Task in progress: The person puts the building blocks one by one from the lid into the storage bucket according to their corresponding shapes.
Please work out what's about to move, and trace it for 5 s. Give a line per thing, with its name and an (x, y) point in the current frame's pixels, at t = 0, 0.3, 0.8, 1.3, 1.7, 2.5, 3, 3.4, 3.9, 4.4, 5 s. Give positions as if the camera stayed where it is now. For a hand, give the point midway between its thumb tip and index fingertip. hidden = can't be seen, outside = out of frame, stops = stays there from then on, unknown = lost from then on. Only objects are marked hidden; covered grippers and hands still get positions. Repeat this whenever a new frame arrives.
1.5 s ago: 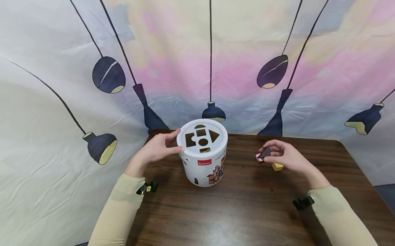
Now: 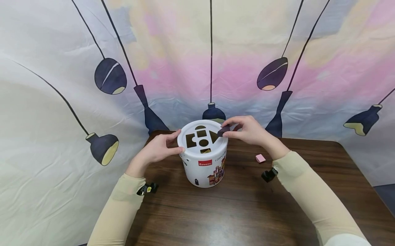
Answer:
right hand: (218, 131) (216, 131) (212, 132) (210, 134) (209, 135) (208, 136) (208, 135) (210, 133) (228, 131) (251, 138) (274, 149)

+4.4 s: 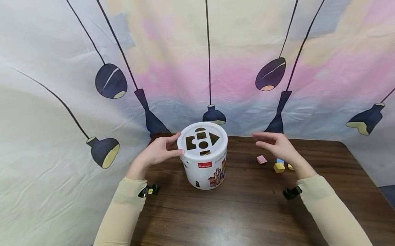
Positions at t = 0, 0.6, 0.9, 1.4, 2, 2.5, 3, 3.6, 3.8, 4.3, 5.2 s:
yellow semicircular block: (292, 167) (292, 167) (292, 167) (292, 167) (293, 166) (294, 166) (295, 166) (297, 165) (296, 163) (290, 154) (236, 128)
right hand: (250, 139) (274, 150) (287, 155) (292, 161) (289, 164) (288, 165) (289, 166) (291, 164) (290, 162) (285, 152) (230, 128)

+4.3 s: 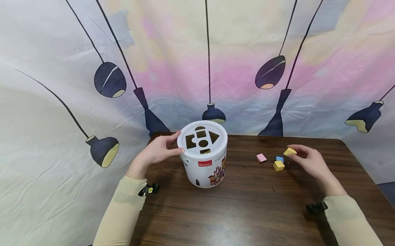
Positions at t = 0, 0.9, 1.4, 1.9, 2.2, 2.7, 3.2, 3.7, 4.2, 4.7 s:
yellow semicircular block: (290, 152) (236, 127) (212, 123) (201, 124) (199, 125) (199, 126) hidden hidden hidden hidden
right hand: (284, 151) (230, 126) (206, 122) (195, 123) (192, 125) (192, 125) (193, 126) (195, 124) (214, 119) (241, 126)

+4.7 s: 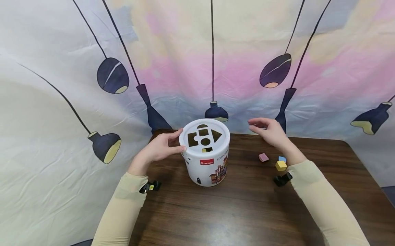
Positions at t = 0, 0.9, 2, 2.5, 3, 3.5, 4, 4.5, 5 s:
yellow cube block: (281, 166) (281, 166) (281, 167) (280, 167) (281, 168) (279, 164) (267, 148) (250, 135) (232, 128)
right hand: (244, 125) (277, 158) (276, 165) (277, 167) (277, 167) (275, 163) (264, 147) (247, 133) (228, 127)

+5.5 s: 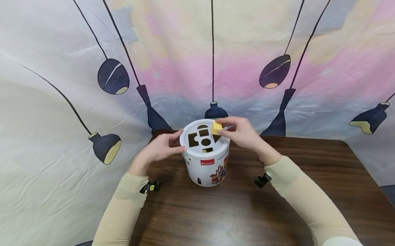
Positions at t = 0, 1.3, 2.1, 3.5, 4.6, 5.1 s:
yellow cube block: (217, 128) (203, 130) (204, 131) hidden hidden hidden
right hand: (212, 127) (198, 129) (198, 130) (211, 125) (240, 130) (252, 136)

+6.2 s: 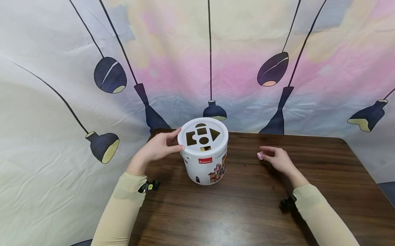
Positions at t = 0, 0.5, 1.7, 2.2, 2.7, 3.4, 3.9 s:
pink rectangular block: (261, 156) (261, 156) (258, 158) (258, 154) (253, 155) (250, 140) (239, 128)
right hand: (257, 151) (257, 152) (251, 156) (252, 152) (247, 152) (243, 136) (232, 125)

